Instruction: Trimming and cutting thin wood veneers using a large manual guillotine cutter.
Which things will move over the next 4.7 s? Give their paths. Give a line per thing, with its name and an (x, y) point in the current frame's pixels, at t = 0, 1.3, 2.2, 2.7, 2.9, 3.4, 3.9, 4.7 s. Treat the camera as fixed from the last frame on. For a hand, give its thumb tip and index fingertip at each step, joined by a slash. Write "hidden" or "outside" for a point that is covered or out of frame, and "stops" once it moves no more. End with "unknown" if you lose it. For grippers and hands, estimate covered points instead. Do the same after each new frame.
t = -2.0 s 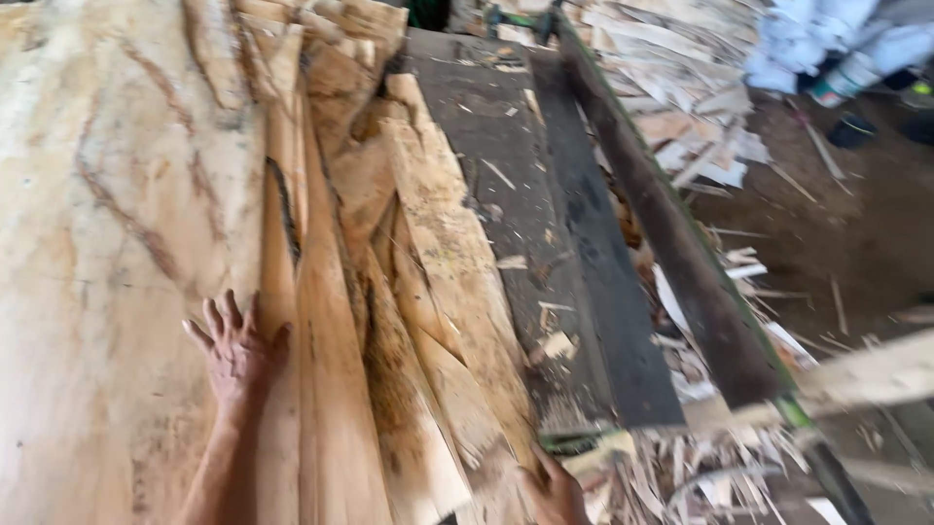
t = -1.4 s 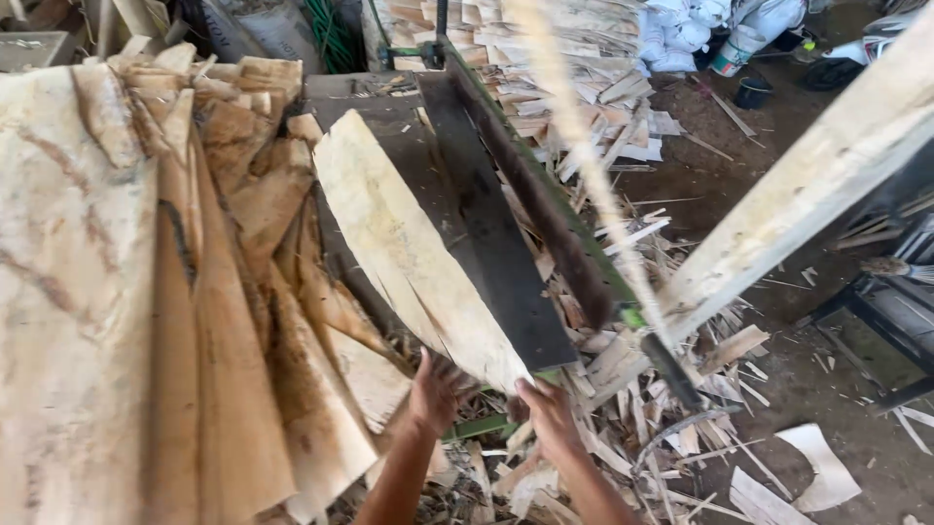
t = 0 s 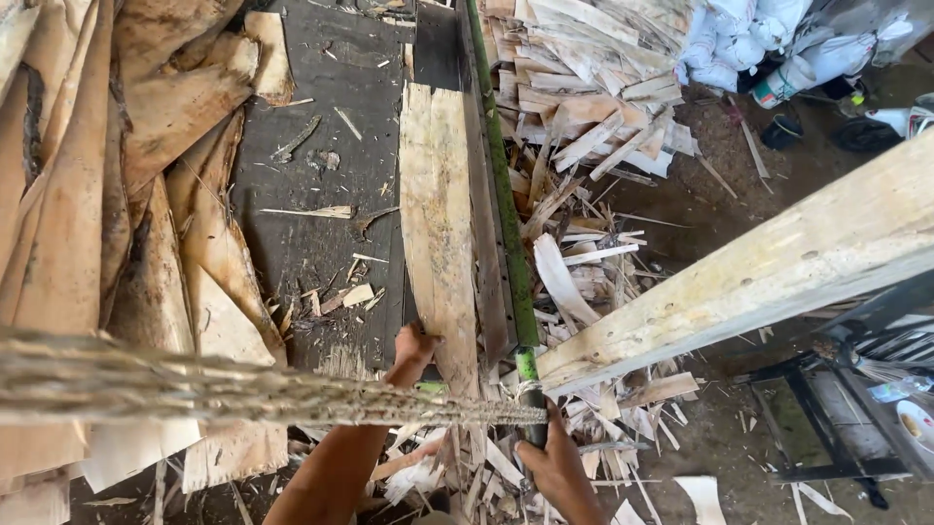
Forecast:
narrow tapered veneer strip: (439, 233) (434, 205) (446, 187) (446, 187) (446, 187) (430, 219) (417, 254) (381, 249)
green guillotine blade arm with handle: (504, 204) (493, 202) (513, 194) (502, 194) (507, 198) (497, 222) stops
left hand: (442, 339)/(427, 330) (444, 311)/(428, 303) (637, 379)/(638, 369) (561, 361)/(559, 363) (466, 366)/(474, 351) (451, 390)/(453, 398) (431, 403)/(428, 408) (333, 427)/(328, 418)
right hand: (519, 442)/(537, 395) (525, 431)/(536, 397) (507, 475)/(522, 448) (526, 471)/(538, 444) (532, 425)/(543, 401) (540, 436)/(533, 419) (454, 387)/(448, 389) (503, 493)/(507, 494)

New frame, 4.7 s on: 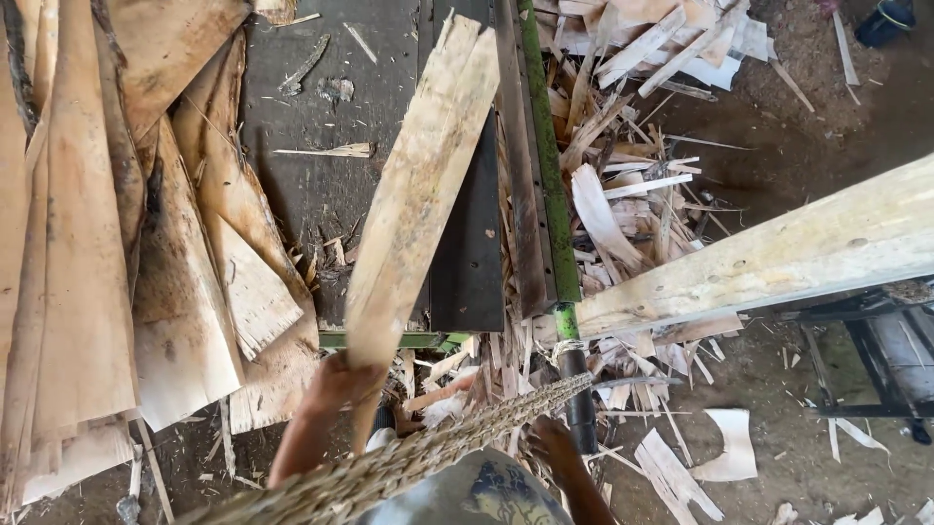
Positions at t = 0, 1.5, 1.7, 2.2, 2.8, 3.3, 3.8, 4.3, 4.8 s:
narrow tapered veneer strip: (420, 197) (232, 279) (255, 237) (454, 233) (461, 224) (474, 188) (477, 159) stops
green guillotine blade arm with handle: (540, 168) (540, 168) (540, 168) (540, 168) (540, 168) (540, 168) (537, 139) (536, 143) (539, 157)
left hand: (376, 370)/(371, 361) (35, 344)/(18, 302) (88, 203)/(68, 142) (435, 241)/(426, 248) (436, 332)/(423, 304) (455, 291)/(429, 255) (464, 262)/(435, 225) (467, 258)/(439, 229) (472, 251)/(451, 219)
right hand: (537, 432)/(541, 432) (539, 341)/(521, 327) (528, 360)/(513, 346) (525, 409)/(527, 385) (491, 399)/(498, 380) (563, 351)/(550, 333) (557, 403)/(567, 366) (560, 398)/(580, 358) (555, 404)/(573, 365)

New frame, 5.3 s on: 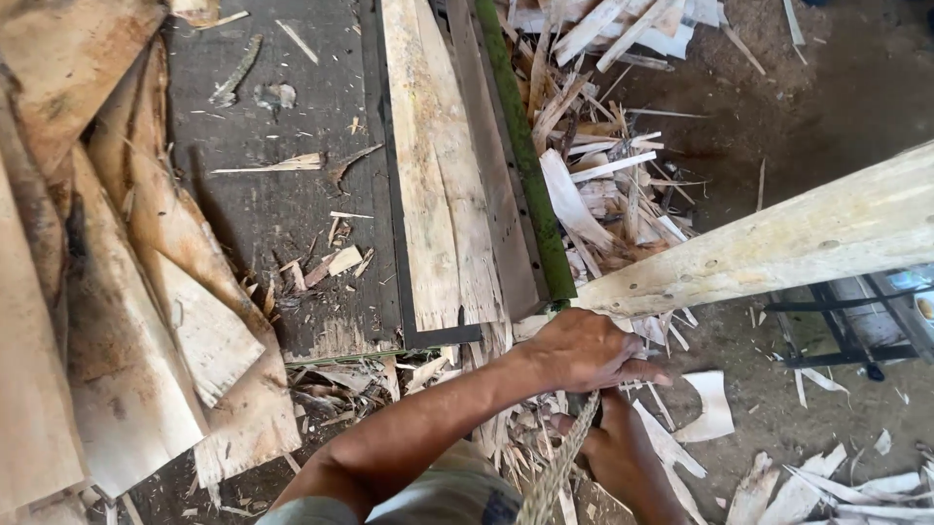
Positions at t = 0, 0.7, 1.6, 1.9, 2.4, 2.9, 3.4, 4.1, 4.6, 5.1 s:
narrow tapered veneer strip: (441, 168) (445, 139) (383, 164) (398, 168) (416, 191) (414, 194) (432, 210) (355, 176) (238, 267) (242, 254)
green guillotine blade arm with handle: (514, 160) (508, 144) (502, 154) (504, 164) (530, 184) (530, 184) (530, 184) (530, 184) (527, 177) (513, 176)
thin veneer offcut sliver: hidden hidden (423, 198) (423, 198) (423, 198) (492, 270) hidden hidden hidden hidden
left hand: (641, 387)/(600, 363) (453, 257)/(417, 237) (373, 255)/(349, 242) (440, 263)/(399, 232) (444, 300)/(422, 263) (446, 300)/(421, 264) (402, 234)/(381, 223) (360, 192)/(352, 169) (267, 255)/(268, 258) (291, 243)/(282, 251)
right hand: (549, 416)/(562, 392) (548, 409)/(548, 374) (540, 400)/(548, 369) (535, 389)/(540, 375) (480, 373)/(493, 337) (475, 381)/(476, 376) (444, 365)/(445, 372) (561, 354)/(558, 340) (564, 432)/(580, 359) (557, 420)/(575, 379)

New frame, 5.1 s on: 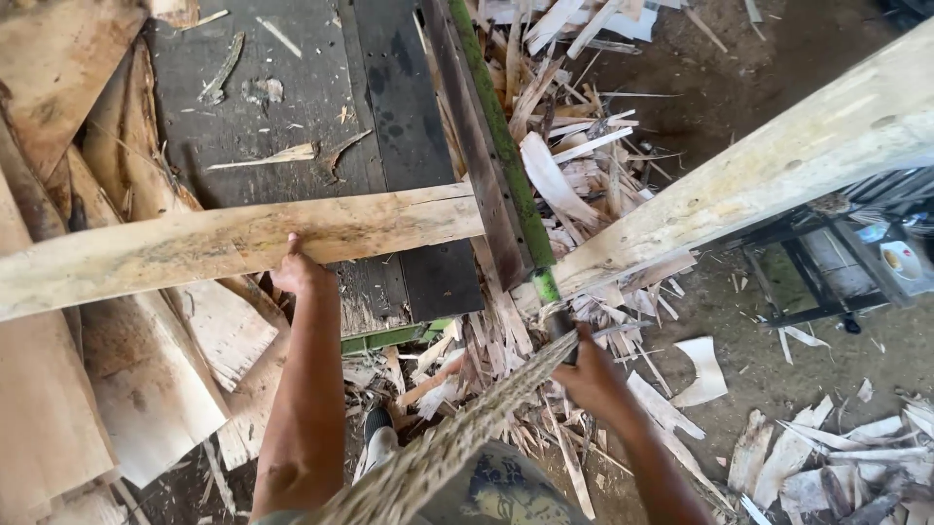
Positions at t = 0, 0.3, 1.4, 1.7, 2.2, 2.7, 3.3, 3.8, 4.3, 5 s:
narrow tapered veneer strip: (248, 242) (252, 240) (303, 263) (250, 317) (258, 241) (249, 265) (312, 277) (322, 306) (134, 317) outside
green guillotine blade arm with handle: (490, 146) (491, 148) (488, 122) (488, 136) (501, 141) (481, 142) (479, 127) (452, 107) stops
left hand: (292, 232)/(283, 242) (296, 230)/(291, 242) (293, 271)/(283, 255) (281, 281)/(274, 254) (302, 218)/(290, 197) (298, 229)/(284, 212) (277, 277)/(277, 278) (349, 396)/(341, 381) (190, 489)/(182, 469) outside
right hand: (552, 364)/(566, 329) (534, 360)/(552, 325) (550, 359)/(555, 323) (553, 356)/(558, 315) (577, 350)/(583, 315) (538, 358)/(551, 317) (582, 352)/(549, 343) (420, 441)/(417, 424) (352, 451)/(345, 437) outside

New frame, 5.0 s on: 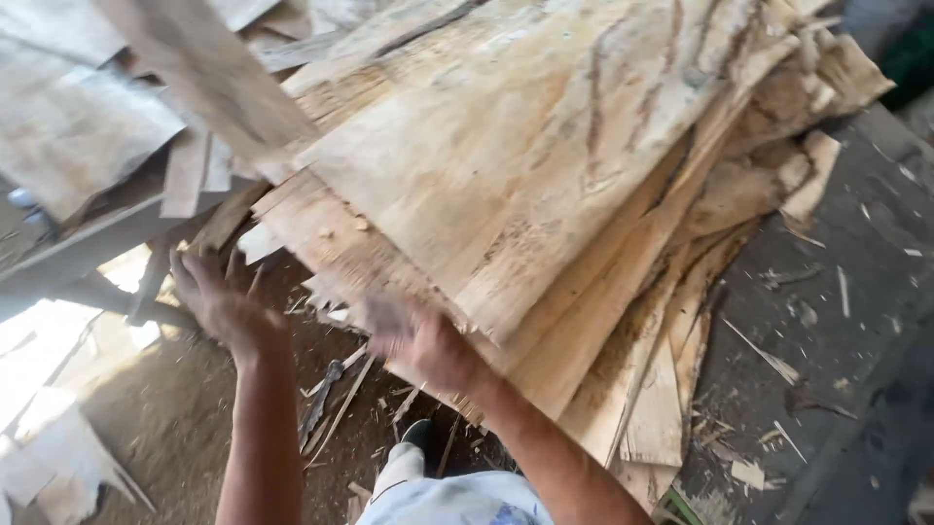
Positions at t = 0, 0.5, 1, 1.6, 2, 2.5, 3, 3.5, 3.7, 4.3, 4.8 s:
wide veneer sheet with brown streaks: (533, 153) (533, 153) (531, 170) (556, 174) (558, 151) (528, 134) (519, 129) (560, 141) (629, 123) (760, 365) (703, 334)
left hand: (202, 258)/(207, 247) (496, 337)/(452, 296) (466, 341)/(431, 310) (443, 301)/(442, 296) (425, 272)/(421, 266) (347, 181)/(326, 178) (333, 156)/(330, 158) (415, 180)/(421, 187) (504, 234)/(509, 219) (590, 316)/(606, 279) (579, 307)/(593, 270)
right hand: (386, 343)/(380, 302) (506, 448)/(503, 421) (536, 455)/(536, 436) (543, 442)/(541, 422) (551, 392)/(556, 368) (427, 298)/(449, 258) (429, 301)/(455, 270) (416, 290)/(454, 257) (452, 293)/(487, 265) (659, 498)/(662, 497) (616, 463)/(609, 457)

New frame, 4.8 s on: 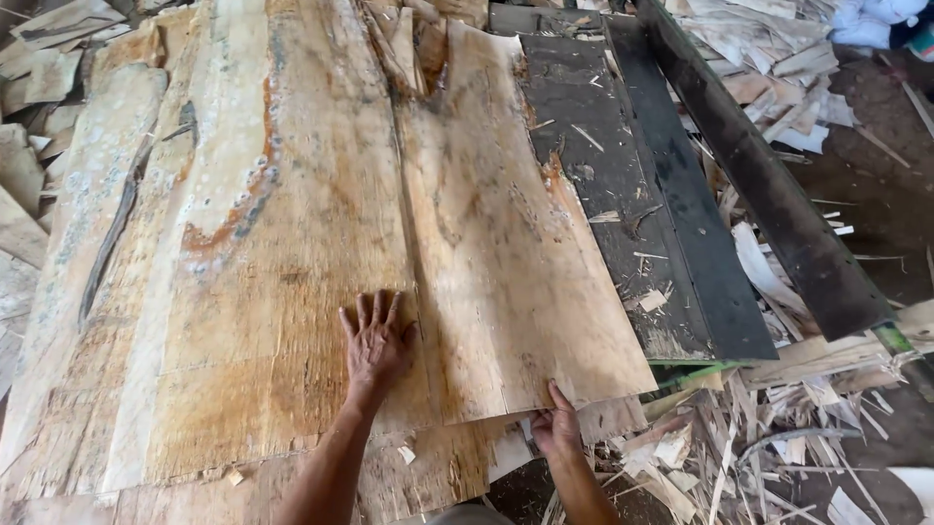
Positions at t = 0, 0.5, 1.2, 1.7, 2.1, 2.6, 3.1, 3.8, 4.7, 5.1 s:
wide veneer sheet with brown streaks: (511, 248) (506, 255) (503, 246) (492, 253) (557, 212) (608, 229) (565, 267) (625, 296) (700, 276) (712, 269)
left hand: (415, 324)/(397, 290) (408, 325)/(390, 292) (411, 314)/(384, 285) (404, 322)/(379, 290) (402, 321)/(379, 288) (402, 324)/(378, 290) (404, 316)/(380, 284) (587, 379)/(574, 378) (682, 379)/(647, 355) (704, 368)/(668, 340)
right hand: (552, 383)/(546, 383) (541, 390)/(536, 391) (553, 375)/(552, 368) (553, 378)/(557, 369) (629, 341)/(620, 339) (700, 372)/(683, 369) (621, 431)/(613, 437) (668, 456)/(658, 457) (831, 482)/(800, 479) (828, 416)/(811, 409)

